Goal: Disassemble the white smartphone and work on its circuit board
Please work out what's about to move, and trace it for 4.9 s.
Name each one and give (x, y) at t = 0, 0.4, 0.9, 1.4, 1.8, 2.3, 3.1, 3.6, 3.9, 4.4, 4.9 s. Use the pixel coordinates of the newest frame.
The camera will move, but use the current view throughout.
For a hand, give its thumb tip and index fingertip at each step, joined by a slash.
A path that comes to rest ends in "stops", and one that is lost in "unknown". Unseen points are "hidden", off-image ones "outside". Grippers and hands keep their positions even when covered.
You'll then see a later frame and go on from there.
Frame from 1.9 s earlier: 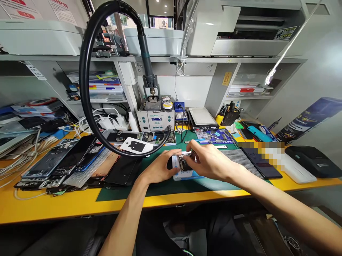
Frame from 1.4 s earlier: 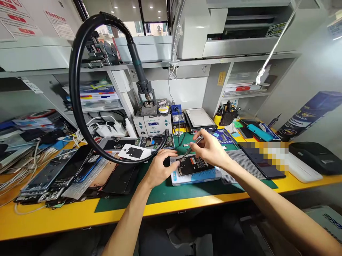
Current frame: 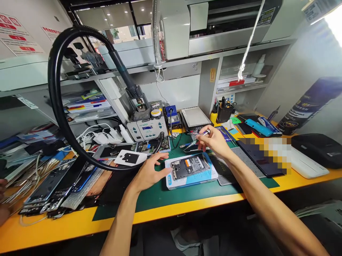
opened smartphone with exposed battery: (189, 166) (184, 168) (180, 170) (177, 171) (177, 170) (178, 171) (180, 169) (181, 169) (181, 170) (181, 170) (184, 168)
precision screwdriver: (198, 139) (196, 156) (178, 166) (177, 167) (180, 165) (177, 169) (179, 165) (184, 163) (184, 162) (186, 164) (193, 156)
left hand: (170, 167)/(170, 155) (175, 180)/(172, 159) (176, 181)/(174, 160) (176, 181)/(174, 160) (176, 181)/(172, 160) (176, 182)/(174, 161) (176, 181)/(172, 160) (176, 181)/(171, 160) (175, 181)/(171, 160) (175, 181)/(172, 161) (174, 179)/(174, 162)
right hand: (195, 136)/(201, 133) (188, 160)/(193, 157) (177, 169)/(180, 169) (175, 169)/(178, 168) (177, 169)/(178, 165) (179, 169)/(178, 168) (179, 171)/(177, 165) (186, 169)/(182, 163) (184, 166)/(182, 160) (184, 168)/(182, 160) (193, 162)/(192, 155)

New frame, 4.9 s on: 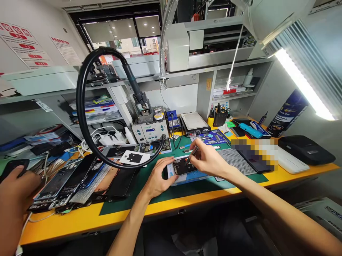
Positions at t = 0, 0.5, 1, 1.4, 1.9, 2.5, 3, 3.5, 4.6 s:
precision screwdriver: (193, 152) (195, 142) (202, 140) (203, 148) (199, 154) (185, 160) (186, 157) (184, 160) (193, 159)
left hand: (176, 175)/(176, 160) (177, 156)/(178, 161) (172, 152)/(174, 153) (177, 166)/(176, 157) (179, 178)/(179, 159) (178, 177)/(178, 163) (178, 176)/(178, 163) (178, 177)/(177, 163) (182, 175)/(181, 160)
right hand: (193, 158)/(191, 151) (193, 143)/(196, 138) (201, 138)/(205, 134) (198, 148)/(203, 144) (194, 157)/(199, 154) (183, 162)/(186, 160) (183, 157)/(184, 156) (185, 162)/(183, 158) (191, 160)/(191, 154)

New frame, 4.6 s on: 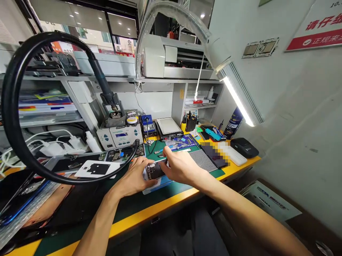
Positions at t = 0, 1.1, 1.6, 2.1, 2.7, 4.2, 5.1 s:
opened smartphone with exposed battery: (159, 169) (161, 170) (166, 166) (163, 168) (163, 168) (158, 170) (160, 170)
precision screwdriver: (167, 162) (167, 157) (174, 150) (181, 142) (179, 149) (155, 161) (159, 156)
left hand: (156, 181)/(156, 165) (154, 171)/(158, 170) (160, 169)/(160, 173) (146, 156)/(147, 161) (152, 178)/(151, 161) (154, 183)/(150, 169) (154, 182)/(152, 168)
right hand: (165, 164)/(165, 158) (165, 160)/(163, 155) (169, 152)/(172, 149) (178, 138)/(182, 139) (174, 146)/(179, 144) (158, 162)/(154, 157) (159, 158)/(158, 153)

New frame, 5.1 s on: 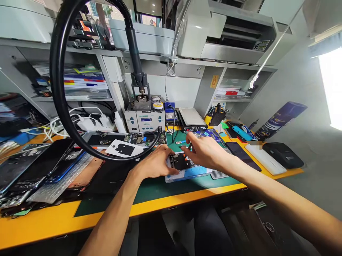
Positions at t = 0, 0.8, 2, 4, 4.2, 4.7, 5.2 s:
precision screwdriver: (189, 148) (189, 145) (196, 141) (228, 141) (233, 142) (216, 141) (204, 140)
left hand: (180, 174)/(176, 158) (179, 174)/(176, 157) (181, 161)/(181, 154) (176, 155)/(174, 150) (184, 169)/(182, 153) stops
right hand: (189, 150)/(187, 144) (188, 148)/(187, 142) (195, 142)/(195, 138) (225, 147)/(228, 144) (224, 139)/(228, 136) (213, 140)/(215, 137) (203, 138)/(204, 137)

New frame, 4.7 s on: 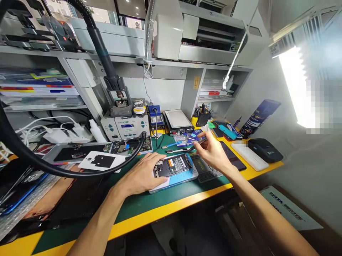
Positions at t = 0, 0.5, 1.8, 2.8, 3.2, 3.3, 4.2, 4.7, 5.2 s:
precision screwdriver: (198, 144) (187, 144) (185, 145) (186, 142) (185, 144) (186, 142) (184, 139) (181, 137) (185, 140)
left hand: (166, 177)/(167, 158) (165, 177)/(166, 157) (166, 177)/(167, 157) (165, 179)/(166, 157) (165, 178)/(166, 157) (165, 178)/(166, 157) (163, 159)/(163, 154) (152, 152)/(153, 158) (151, 149)/(154, 155)
right hand: (195, 143)/(198, 139) (186, 142)/(187, 140) (187, 144)/(184, 141) (181, 145)/(183, 139) (185, 144)/(183, 139) (184, 144)/(183, 138) (181, 136)/(187, 134) (176, 134)/(184, 132) (182, 136)/(189, 135)

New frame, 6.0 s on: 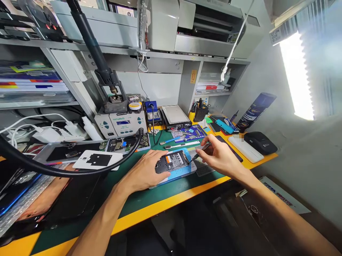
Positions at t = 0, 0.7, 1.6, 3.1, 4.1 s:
precision screwdriver: (199, 152) (192, 155) (191, 156) (193, 151) (195, 148)
right hand: (197, 150)/(202, 148) (192, 154)/(196, 153) (192, 156)/(192, 156) (193, 154)/(191, 148) (194, 149)/(192, 144)

